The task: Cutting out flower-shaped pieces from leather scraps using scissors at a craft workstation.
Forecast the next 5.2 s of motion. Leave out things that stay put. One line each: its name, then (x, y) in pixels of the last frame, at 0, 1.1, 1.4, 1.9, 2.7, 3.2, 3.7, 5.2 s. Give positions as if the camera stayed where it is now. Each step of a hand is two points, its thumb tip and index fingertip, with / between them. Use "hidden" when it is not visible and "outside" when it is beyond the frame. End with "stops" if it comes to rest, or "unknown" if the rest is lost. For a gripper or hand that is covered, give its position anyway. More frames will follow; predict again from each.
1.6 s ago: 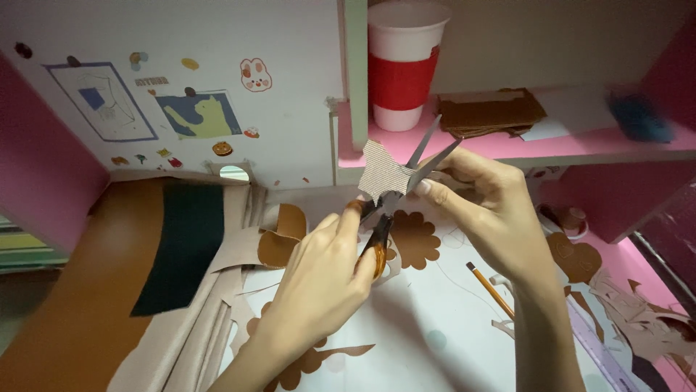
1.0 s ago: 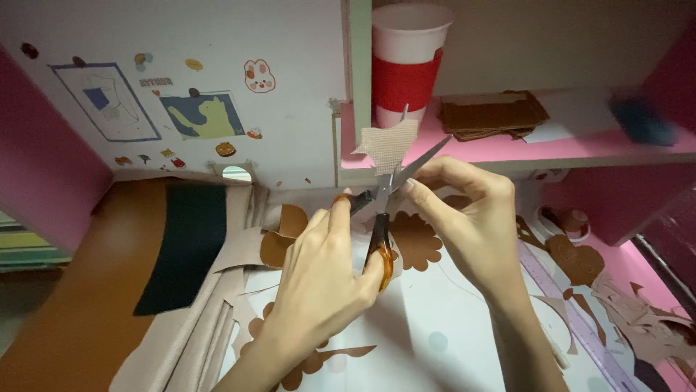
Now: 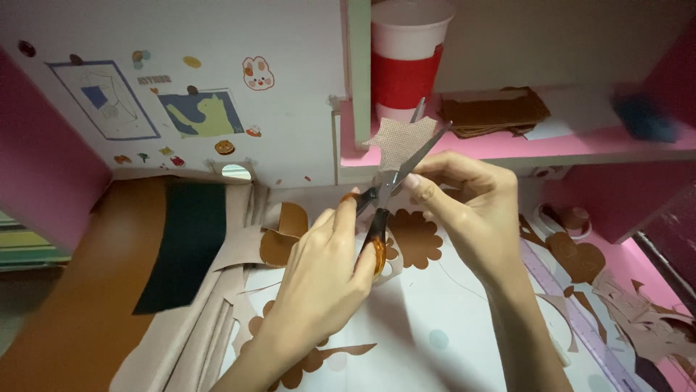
scissors with amber and black handles: (386, 188) (387, 195) (388, 197) (390, 198) (391, 203) (395, 203) (395, 205) (381, 194)
small leather scrap with beige woven backing: (402, 149) (394, 159) (395, 162) (399, 166) (414, 179) (409, 167) (411, 180) (420, 196)
left hand: (368, 240)/(361, 205) (372, 247)/(352, 191) (373, 247)/(356, 196) (369, 245)/(357, 198) (364, 245)/(364, 216) (381, 257)/(370, 255) (378, 254)/(374, 240) (382, 243)/(391, 237)
right hand: (406, 177)/(404, 181) (418, 187)/(411, 189) (415, 187)/(406, 187) (418, 187)/(414, 192) (425, 188)/(427, 194) (424, 185)/(428, 201) (429, 188)/(425, 193) (427, 177)/(432, 197)

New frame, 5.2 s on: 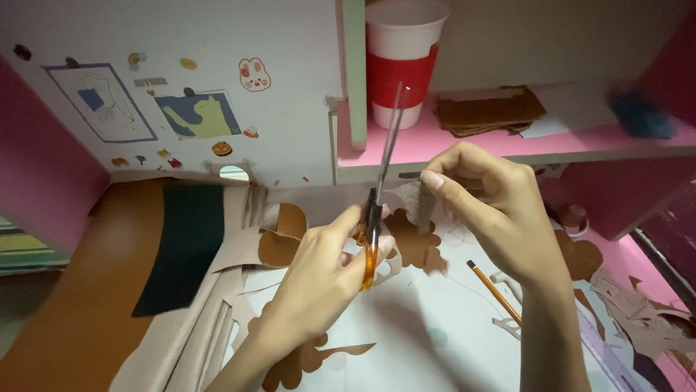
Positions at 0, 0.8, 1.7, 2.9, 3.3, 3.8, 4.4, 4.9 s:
scissors with amber and black handles: (378, 194) (393, 194) (389, 188) (389, 191) (390, 195) (390, 199) (390, 204) (394, 210)
small leather scrap with beige woven backing: (418, 196) (427, 171) (426, 153) (414, 159) (409, 167) (407, 171) (409, 178) (415, 187)
left hand: (380, 243)/(390, 237) (382, 250)/(375, 260) (372, 249)/(364, 243) (366, 244)/(369, 207) (374, 248)/(369, 222) (370, 248)/(362, 204) (362, 246)/(356, 204) (360, 247)/(357, 216)
right hand: (424, 176)/(430, 196) (432, 170)/(444, 161) (428, 164)/(439, 184) (415, 167)/(412, 168) (415, 173)/(411, 176) (417, 179)/(417, 186) (427, 184)/(422, 192) (437, 192)/(423, 187)

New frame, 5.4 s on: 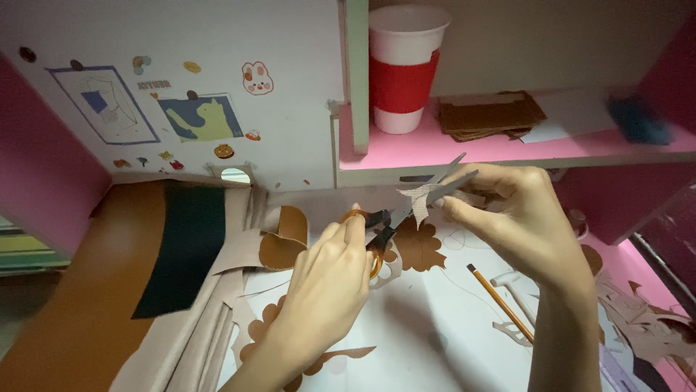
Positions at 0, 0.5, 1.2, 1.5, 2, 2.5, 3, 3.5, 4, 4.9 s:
scissors with amber and black handles: (396, 219) (397, 219) (380, 191) (383, 192) stops
small leather scrap with beige woven backing: (421, 198) (415, 207) (402, 169) (398, 164) (406, 159) (402, 159) (397, 156) (396, 161) (390, 162) (385, 164)
left hand: (363, 252)/(359, 221) (368, 257)/(360, 223) (372, 247)/(372, 242) (373, 252)/(367, 246) (373, 251)/(358, 206) (359, 245)/(357, 221) (356, 246)/(362, 241) (367, 251)/(367, 240) (364, 248)/(367, 247) (363, 246)/(361, 260)
right hand: (442, 202)/(425, 196) (435, 214)/(418, 215) (404, 179)/(407, 183) (414, 172)/(408, 171) (417, 176)/(411, 175) (412, 174)/(414, 181) (408, 173)/(409, 175) (413, 171)/(411, 175) (404, 175)/(405, 175) (405, 168)/(404, 170)

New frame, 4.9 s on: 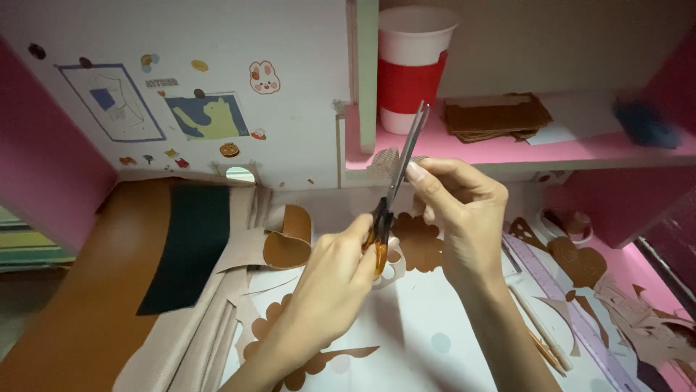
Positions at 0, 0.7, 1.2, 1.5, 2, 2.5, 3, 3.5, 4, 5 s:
scissors with amber and black handles: (390, 196) (334, 181) (340, 185) (388, 196) (397, 202) stops
small leather scrap with beige woven backing: (391, 163) (384, 203) (412, 172) (453, 153) (440, 165) (434, 165) (429, 169) (430, 172) stops
left hand: (368, 245)/(366, 260) (374, 221)/(358, 214) (375, 222)/(363, 218) (379, 255)/(373, 233) (373, 250)/(365, 211) (375, 250)/(370, 216) (379, 255)/(370, 219) (372, 250)/(366, 209) (379, 254)/(362, 204) (376, 253)/(375, 224)
right hand: (411, 168)/(410, 170) (392, 194)/(390, 200) (405, 191)/(410, 185) (443, 164)/(446, 170) (438, 177)/(441, 180) (431, 179)/(431, 179) (428, 184)/(430, 188) (429, 183)/(433, 185) (431, 192)/(431, 189) (428, 188)/(431, 192)

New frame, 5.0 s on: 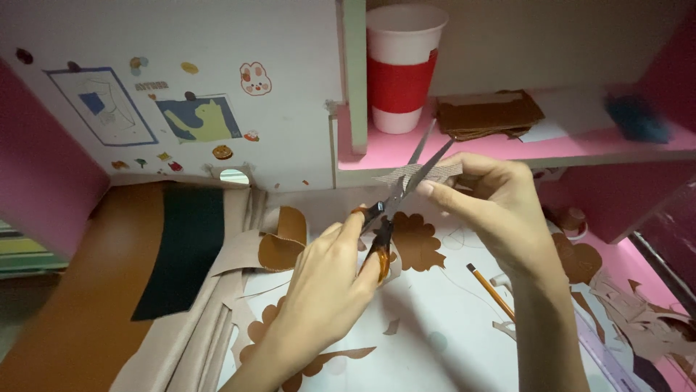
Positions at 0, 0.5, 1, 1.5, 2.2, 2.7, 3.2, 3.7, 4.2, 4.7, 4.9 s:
scissors with amber and black handles: (391, 204) (390, 201) (393, 207) (389, 202) (389, 206) (387, 202) (380, 190) stops
small leather scrap with beige woven backing: (420, 174) (411, 178) (415, 175) (406, 179) (410, 181) (418, 162) (402, 153) (401, 154) (402, 155) (396, 161) (391, 164)
left hand: (370, 253)/(369, 224) (378, 254)/(361, 205) (398, 260)/(391, 269) (376, 258)/(372, 237) (367, 251)/(370, 232) (376, 260)/(371, 247) (373, 245)/(360, 201) (372, 246)/(357, 201) (362, 246)/(355, 204) (370, 247)/(357, 203) (372, 247)/(350, 197)
right hand: (420, 187)/(423, 190) (415, 190)/(412, 189) (417, 183)/(427, 202) (415, 188)/(411, 196) (417, 186)/(419, 199) (425, 169)/(416, 175) (405, 171)/(402, 177) (403, 171)/(404, 184) (405, 170)/(401, 176) (405, 172)/(401, 175) (401, 175)/(398, 181)

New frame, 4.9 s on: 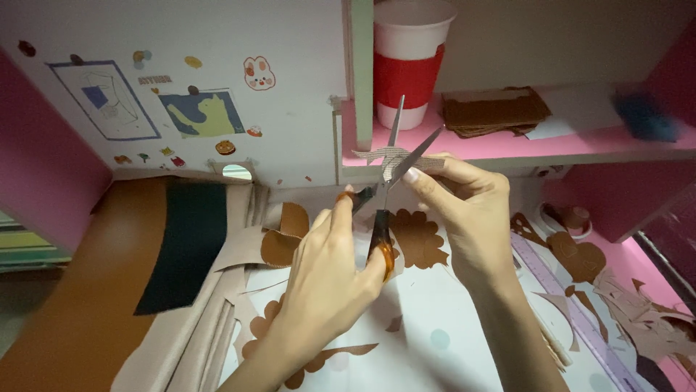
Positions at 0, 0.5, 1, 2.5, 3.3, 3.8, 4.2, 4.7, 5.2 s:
small leather scrap with beige woven backing: (397, 161) (402, 168) (407, 173) (401, 162) (397, 161) (400, 160) (398, 161) (397, 154) (397, 151)
left hand: (376, 245)/(355, 194) (368, 243)/(355, 198) (362, 244)/(356, 216) (382, 250)/(351, 200) (364, 247)/(353, 207) (368, 248)/(354, 202) (362, 246)/(353, 204) (360, 246)/(357, 210) (359, 246)/(365, 234)
right hand: (407, 172)/(404, 179) (416, 174)/(412, 178) (420, 180)/(420, 189) (422, 171)/(408, 174) (412, 174)/(415, 190) (413, 170)/(422, 196) (412, 169)/(417, 194) (407, 169)/(401, 169) (403, 173)/(402, 161)

